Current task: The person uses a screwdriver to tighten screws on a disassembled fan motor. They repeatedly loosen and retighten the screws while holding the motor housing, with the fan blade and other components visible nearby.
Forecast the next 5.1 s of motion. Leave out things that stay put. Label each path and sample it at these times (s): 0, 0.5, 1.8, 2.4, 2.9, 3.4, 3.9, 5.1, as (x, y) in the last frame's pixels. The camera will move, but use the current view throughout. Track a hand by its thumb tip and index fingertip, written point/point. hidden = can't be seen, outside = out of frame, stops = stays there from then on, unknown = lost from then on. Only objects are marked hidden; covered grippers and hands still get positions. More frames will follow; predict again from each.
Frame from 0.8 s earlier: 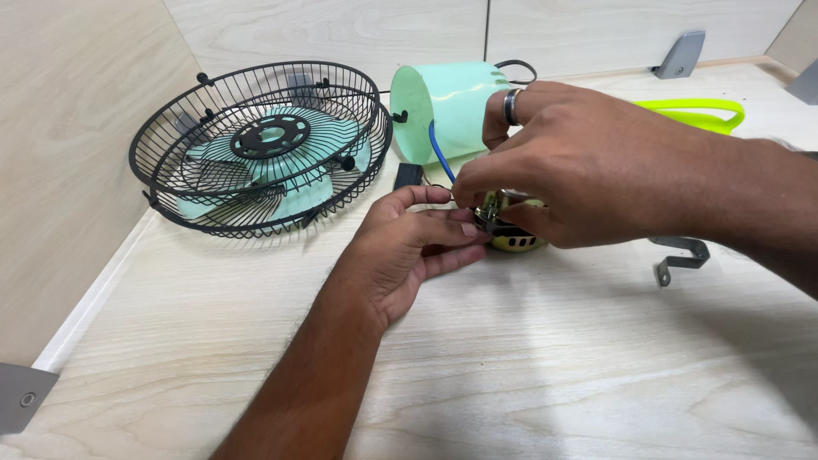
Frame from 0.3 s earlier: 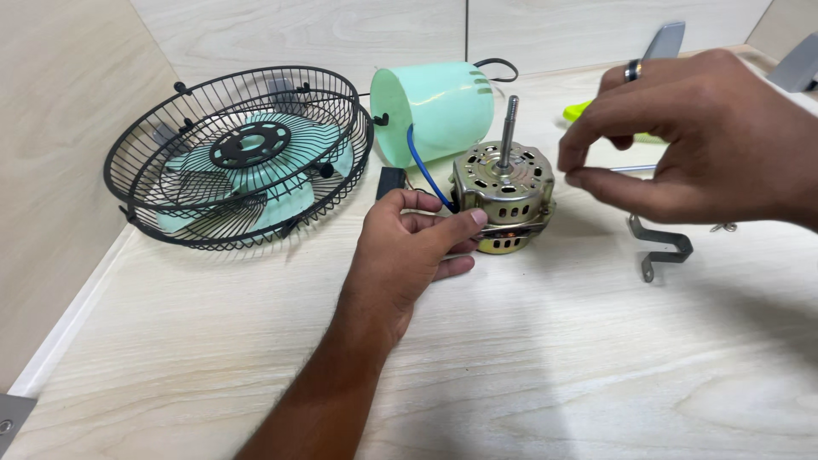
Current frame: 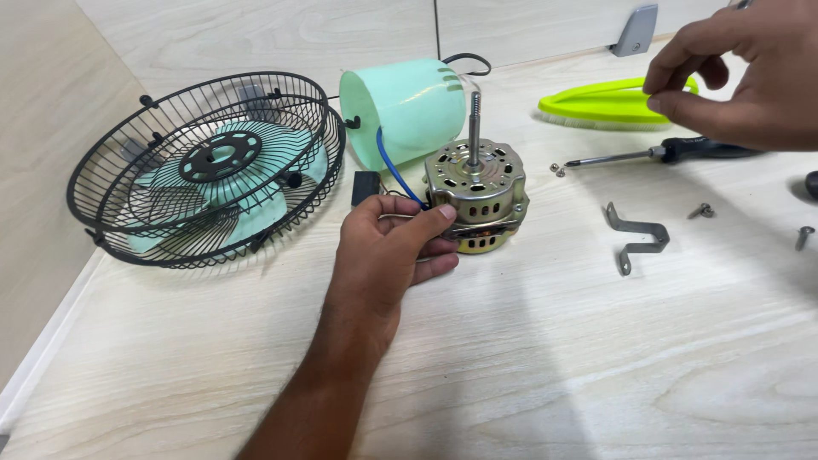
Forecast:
small metal screw: (707, 211) (707, 211) hidden (437, 195) (439, 188) hidden hidden hidden
left hand: (448, 209)/(421, 205) (432, 215)/(425, 208) (456, 258)/(440, 249) (431, 206)/(431, 189) (430, 195)/(442, 179) (402, 185)/(416, 187) (402, 217)/(405, 214) (427, 234)/(422, 232)
right hand: (659, 102)/(657, 88) (725, 108)/(729, 86) (679, 200)/(679, 184) (456, 195)/(448, 192) (466, 180)/(456, 187) (515, 150)/(512, 153) (547, 143)/(550, 137) (461, 243)/(441, 201)

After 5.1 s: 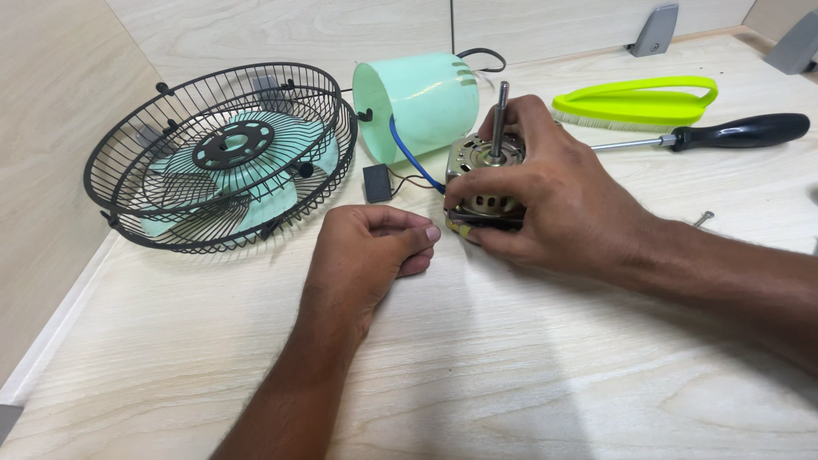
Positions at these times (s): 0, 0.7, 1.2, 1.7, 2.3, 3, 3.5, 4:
metal fan motor: (489, 187) (505, 178) (503, 178) (500, 184) stops
black-handled screwdriver: (697, 137) (697, 137) (697, 137) (697, 137) (697, 137) (697, 137) (695, 135) (694, 78)
left hand: (436, 230)/(431, 228) (449, 200)/(453, 197) (450, 204)/(456, 201) (445, 206)/(438, 195) (452, 164)/(442, 212) (470, 170)/(454, 211) (466, 169)/(454, 215) (466, 168)/(452, 217)
right hand: (470, 241)/(452, 197) (481, 224)/(473, 175) (480, 223)/(471, 177) (483, 228)/(467, 184) (485, 227)/(486, 63) (505, 231)/(523, 65) (765, 151)/(766, 92) (758, 70)/(754, 40)

